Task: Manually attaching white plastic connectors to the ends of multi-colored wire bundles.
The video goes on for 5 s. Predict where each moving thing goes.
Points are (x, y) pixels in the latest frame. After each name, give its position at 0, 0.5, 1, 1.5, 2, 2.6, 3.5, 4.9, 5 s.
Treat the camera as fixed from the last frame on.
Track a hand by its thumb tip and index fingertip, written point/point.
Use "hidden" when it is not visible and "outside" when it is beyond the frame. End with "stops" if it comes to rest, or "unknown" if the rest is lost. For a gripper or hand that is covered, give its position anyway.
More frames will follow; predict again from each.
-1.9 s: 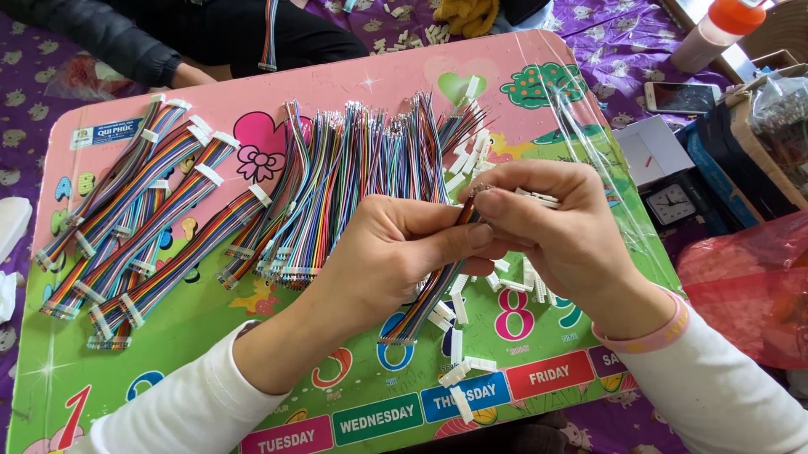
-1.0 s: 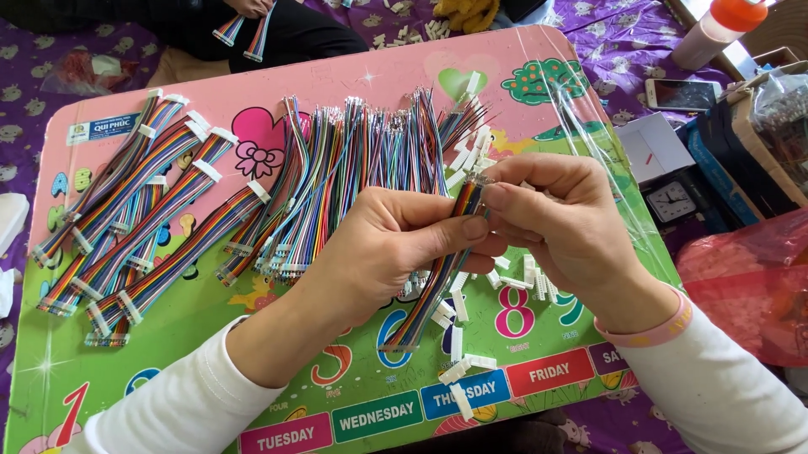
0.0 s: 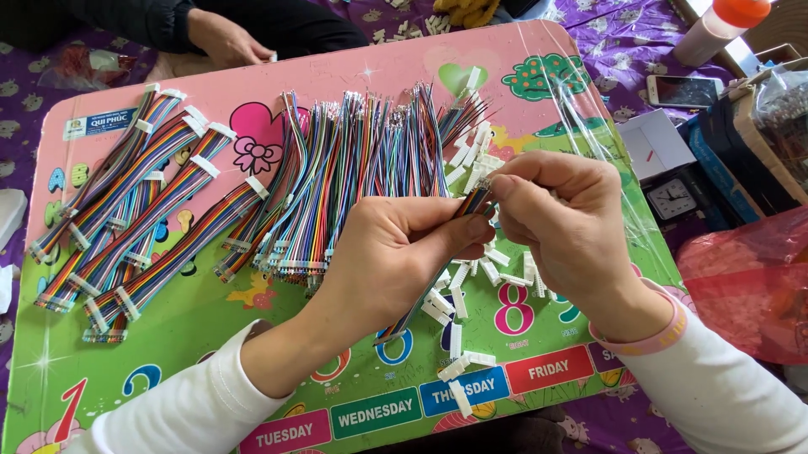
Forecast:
rainbow wire bundle: (432, 270) (431, 271) (440, 264) (437, 277) (414, 273) (413, 280) (335, 246) (335, 266) (334, 265)
white plastic connector: hidden hidden hidden hidden hidden hidden (462, 190) (448, 224) (447, 225)
handful of white plastic connectors: (550, 194) (544, 214) (537, 234) (544, 229) (533, 233) (520, 241) (504, 221) hidden hidden
left hand: (478, 232)/(494, 220) (480, 231)/(493, 224) (474, 223)/(496, 210) (472, 232)/(493, 233) (467, 219)/(483, 232) (478, 235)/(493, 239) (417, 242)/(419, 258) (417, 252)/(413, 271) (416, 249)/(415, 268)
right hand: (503, 188)/(496, 193) (510, 188)/(497, 185) (503, 184)/(482, 184) (512, 167)/(468, 184) (502, 166)/(465, 183) (486, 189)/(462, 191) (484, 191)/(452, 159) (464, 223)/(442, 199) (462, 225)/(441, 201)

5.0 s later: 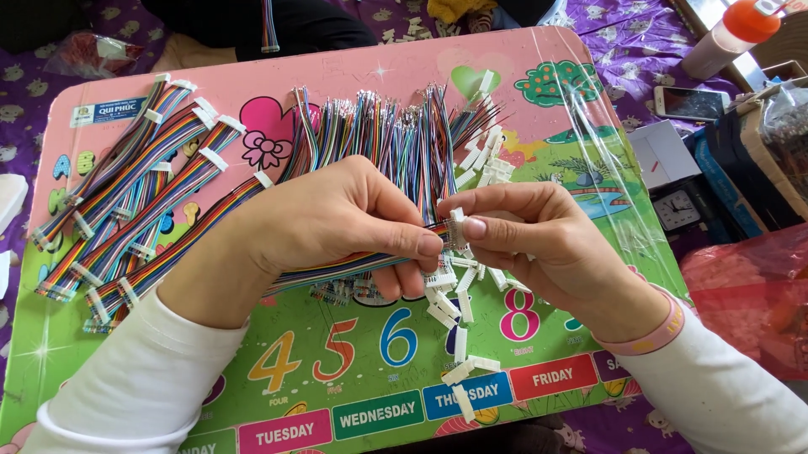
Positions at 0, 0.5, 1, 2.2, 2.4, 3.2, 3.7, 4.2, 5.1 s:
rainbow wire bundle: (347, 265) (349, 262) (350, 262) (347, 261) (351, 264) (347, 263) (349, 261) (342, 238) (361, 253)
left hand: (429, 251)/(427, 270) (430, 247)/(428, 269) (428, 244)/(427, 266) (424, 249)/(419, 264) (430, 251)/(428, 264) (428, 246)/(425, 260) (425, 241)/(424, 257) (425, 233)/(412, 259) (427, 224)/(431, 220)
right hand: (474, 229)/(453, 204) (475, 231)/(452, 203) (472, 229)/(450, 204) (465, 243)/(448, 213) (471, 233)/(449, 208) (468, 233)/(447, 207) (461, 234)/(446, 206) (460, 230)/(446, 207) (473, 220)/(460, 197)

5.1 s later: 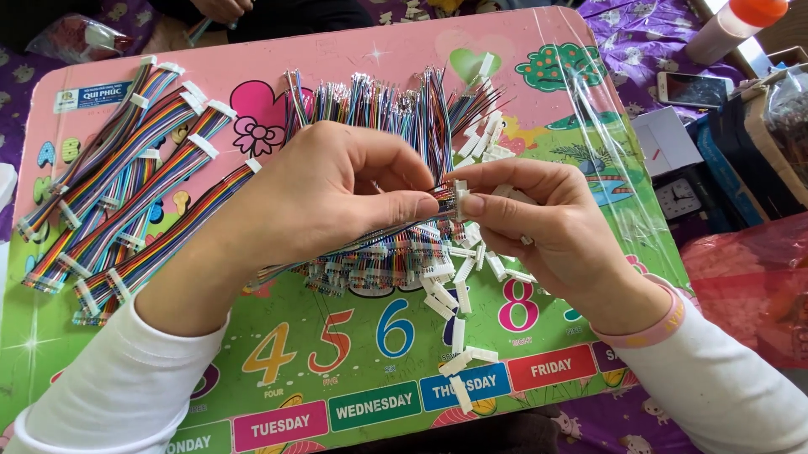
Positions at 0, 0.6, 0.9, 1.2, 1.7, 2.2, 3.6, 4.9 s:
rainbow wire bundle: (357, 242) (354, 241) (356, 240) (355, 241) (355, 241) (353, 243) (374, 203) (360, 198)
left hand: (426, 212)/(430, 207) (410, 184)/(429, 178) (418, 187)/(436, 180) (416, 191)/(427, 169) (419, 201)/(418, 169) (421, 205)/(420, 177) (411, 196)/(396, 191) (416, 198)/(416, 190)

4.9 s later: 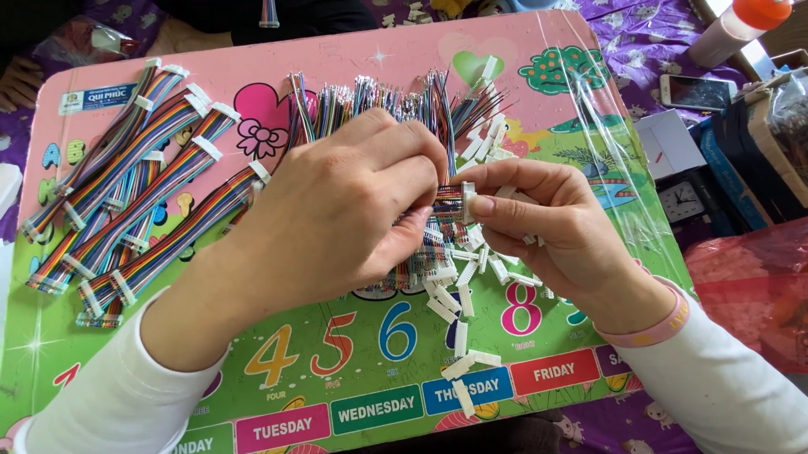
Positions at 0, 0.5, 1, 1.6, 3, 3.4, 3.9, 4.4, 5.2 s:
left hand: (423, 199)/(423, 192) (424, 198)/(408, 194) (430, 208)/(400, 235) (424, 206)/(404, 223) (438, 197)/(429, 211) (442, 187)/(430, 202) (430, 202)/(420, 208) (445, 201)/(436, 209) (436, 192)/(421, 205)
right hand: (485, 208)/(464, 181) (485, 204)/(470, 171) (483, 201)/(473, 174) (475, 206)/(462, 179) (470, 210)/(462, 191) (467, 216)/(464, 198) (468, 215)/(461, 194) (469, 216)/(467, 201) (472, 210)/(461, 206)

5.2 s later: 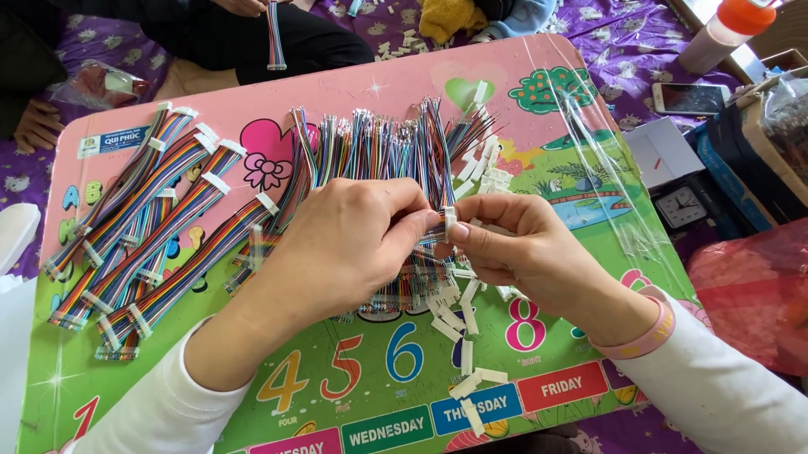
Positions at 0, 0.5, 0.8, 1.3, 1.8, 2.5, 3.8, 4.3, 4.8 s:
rainbow wire bundle: (353, 237) (351, 246) (358, 257) (355, 244) (360, 193) (368, 222) (368, 226) (370, 214) (372, 217)
white plastic connector: (449, 223) (451, 233) (451, 243) (453, 230) (472, 201) (469, 204) (463, 217) (466, 210) (468, 205)
handful of white plastic connectors: (497, 231) (495, 237) (499, 242) (499, 233) (528, 255) (528, 258) stops
left hand: (423, 217)/(410, 230) (432, 227)/(416, 239) (425, 233)/(421, 247) (433, 222)/(421, 231) (453, 223)/(452, 203) (436, 246)/(432, 238) (422, 247)/(419, 232) (433, 223)/(436, 208) (443, 224)/(437, 209)
right hand: (460, 232)/(451, 228) (460, 243)/(440, 232) (461, 250)/(443, 246) (465, 232)/(452, 234) (482, 204)/(474, 206) (481, 210)/(474, 210) stops

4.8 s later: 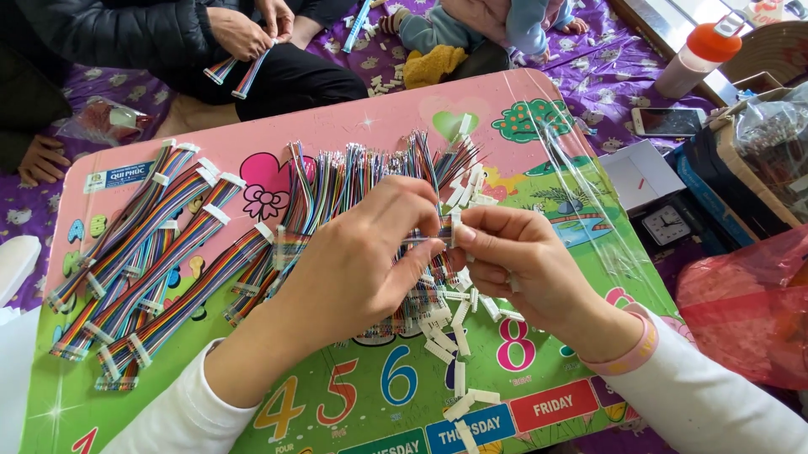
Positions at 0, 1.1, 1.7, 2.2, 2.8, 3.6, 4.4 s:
rainbow wire bundle: (364, 242) (359, 256) (354, 268) (345, 272) (202, 260) (173, 250) (173, 250)
white plastic connector: (456, 227) (447, 240) (443, 246) (440, 253) (265, 175) (226, 193) (226, 193)
handful of white plastic connectors: (513, 280) (498, 295) (505, 298) (506, 301) hidden hidden (501, 243)
rainbow wire bundle: hidden hidden hidden (428, 215) (428, 215) (426, 212) (444, 197)
left hand: (432, 247)/(425, 233) (425, 254)/(424, 253) (416, 264)/(401, 265) (410, 260)/(392, 261) (253, 198)/(243, 160) (436, 325)/(418, 271) (430, 319)/(416, 273)
right hand: (466, 233)/(458, 234) (457, 247)/(456, 249) (456, 249)/(453, 251) (453, 256)/(451, 261) (468, 222)/(448, 231) (435, 249)/(442, 250) (485, 214)/(476, 221)

